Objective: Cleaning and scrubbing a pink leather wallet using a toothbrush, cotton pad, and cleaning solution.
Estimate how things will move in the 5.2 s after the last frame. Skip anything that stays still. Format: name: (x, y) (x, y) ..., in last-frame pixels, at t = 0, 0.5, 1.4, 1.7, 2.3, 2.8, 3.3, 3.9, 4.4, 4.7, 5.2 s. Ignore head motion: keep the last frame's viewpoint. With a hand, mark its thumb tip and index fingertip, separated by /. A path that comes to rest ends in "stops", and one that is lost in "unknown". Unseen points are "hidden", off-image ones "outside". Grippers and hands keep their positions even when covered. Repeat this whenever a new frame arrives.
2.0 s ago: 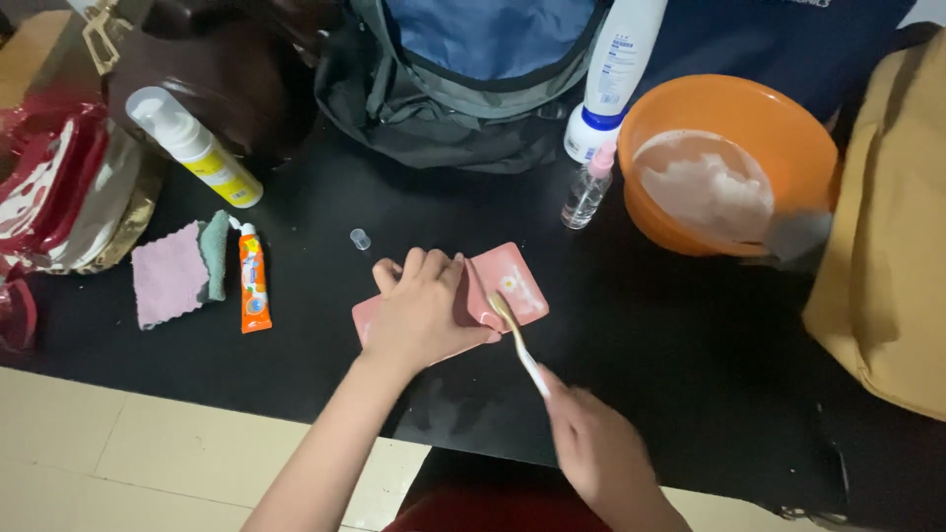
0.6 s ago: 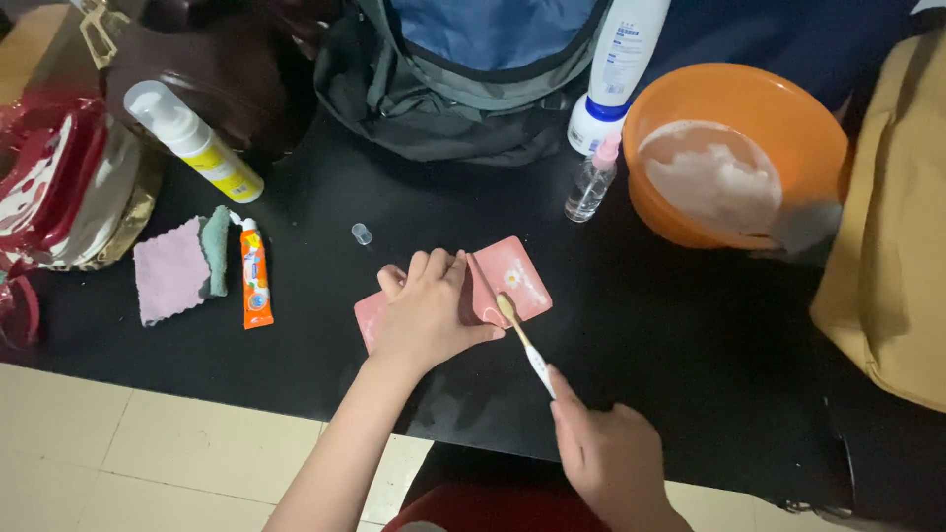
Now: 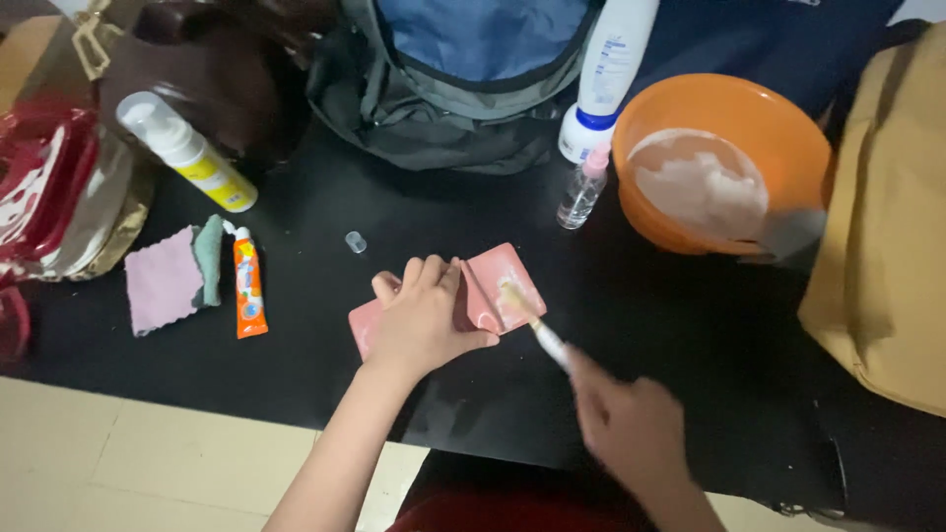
toothbrush: (551, 343) (516, 308) (544, 296) (517, 321) (563, 364) (574, 360) (580, 350) (573, 367) (535, 349) (541, 344) (554, 357)
right hand: (579, 391)/(567, 347) (540, 344)/(527, 310) (561, 335)/(557, 302) (536, 360)/(526, 317) (590, 413)/(581, 370) (595, 411)/(587, 368) (595, 398)/(592, 353) (598, 416)/(590, 371) (559, 399)/(551, 357) (560, 387)/(556, 351) (582, 399)/(571, 361)

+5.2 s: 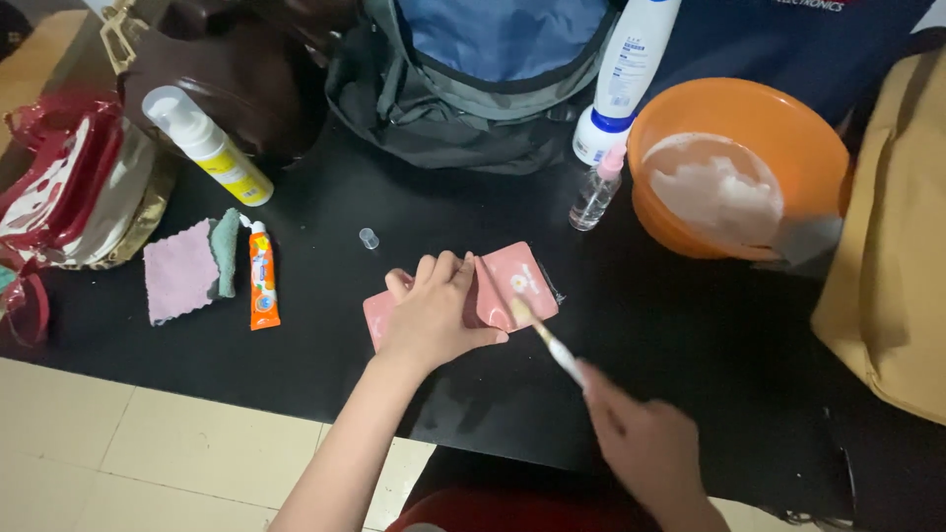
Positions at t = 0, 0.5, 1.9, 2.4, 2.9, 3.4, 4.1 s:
pink leather wallet: (461, 299) (462, 298) (501, 300) (509, 305) (497, 316) (493, 304) (496, 304)
toothbrush: (563, 358) (551, 344) (657, 336) (579, 319) (568, 313) (572, 317) (557, 342)
left hand: (504, 337)/(470, 258) (503, 332)/(468, 253) (467, 278)/(466, 302) (460, 292)/(468, 294) (466, 365)/(490, 277) (505, 375)/(490, 260) (513, 374)/(486, 264)
right hand: (590, 400)/(580, 362) (573, 384)/(568, 354) (666, 390)/(694, 340) (598, 369)/(594, 345) (592, 353)/(584, 327) (604, 354)/(588, 329) (581, 377)/(571, 345)

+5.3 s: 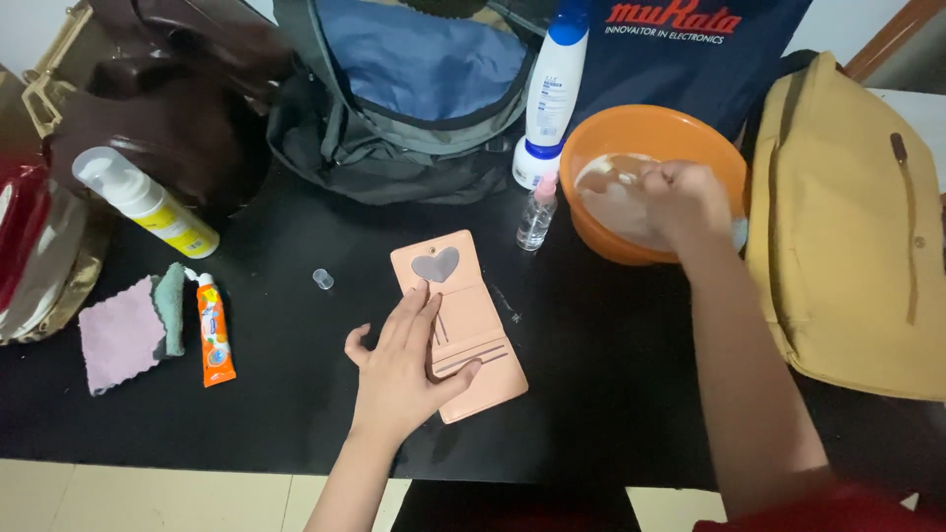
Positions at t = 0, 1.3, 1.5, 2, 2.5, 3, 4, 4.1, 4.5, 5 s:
toothbrush: (636, 179) (736, 218) (737, 221) (777, 186) (656, 241) (498, 365) (525, 368) (519, 364) (511, 342) (512, 343)
left hand: (476, 361)/(439, 301) (478, 366)/(438, 302) (479, 366)/(439, 302) (476, 366)/(438, 301) (477, 372)/(432, 299) (481, 370)/(425, 299) (480, 369)/(424, 301) (479, 372)/(424, 302) (479, 376)/(422, 299) (479, 373)/(410, 294)
right hand: (653, 174)/(647, 201) (758, 194)/(763, 215) (750, 193)/(782, 228) (836, 165)/(808, 181) (693, 282)/(678, 272) (516, 406)/(516, 388) (550, 403)/(549, 396) (545, 401)/(540, 395) (530, 371)/(529, 364) (531, 375)/(536, 367)

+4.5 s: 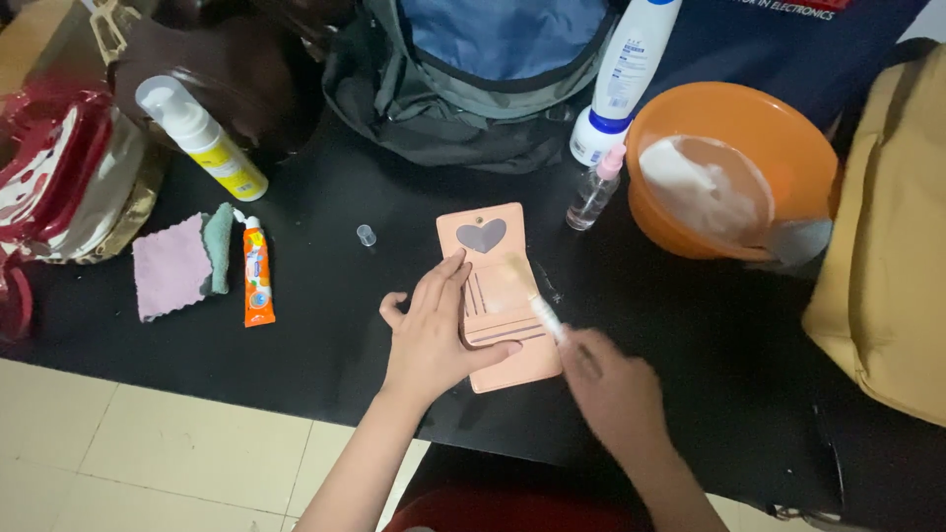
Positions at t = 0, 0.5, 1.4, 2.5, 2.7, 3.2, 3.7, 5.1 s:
toothbrush: (550, 321) (550, 322) (569, 362) (583, 353) (568, 363) (557, 388) (556, 377) (561, 356)
left hand: (515, 350)/(465, 265) (514, 348)/(454, 259) (515, 354)/(458, 261) (503, 346)/(472, 305) (519, 356)/(483, 285) (550, 358)/(475, 292) (558, 349)/(477, 312) (517, 343)/(492, 306)
right hand: (567, 353)/(565, 346) (567, 357)/(572, 349) (592, 407)/(590, 383) (594, 391)/(596, 375) (579, 406)/(579, 391) (571, 437)/(575, 422) (557, 432)/(571, 382) (564, 410)/(577, 360)

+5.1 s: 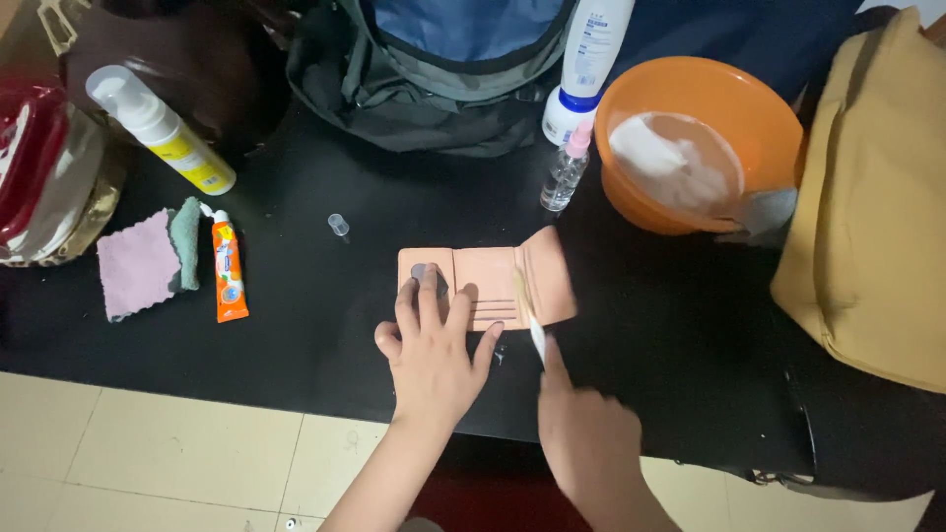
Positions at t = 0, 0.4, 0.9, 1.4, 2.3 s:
toothbrush: (538, 337) (541, 354) (550, 364) (549, 356) (533, 300)
right hand: (542, 390)/(554, 340) (546, 424)/(557, 369) (545, 379)/(554, 338) (556, 421)/(568, 392) (538, 347)/(550, 333)

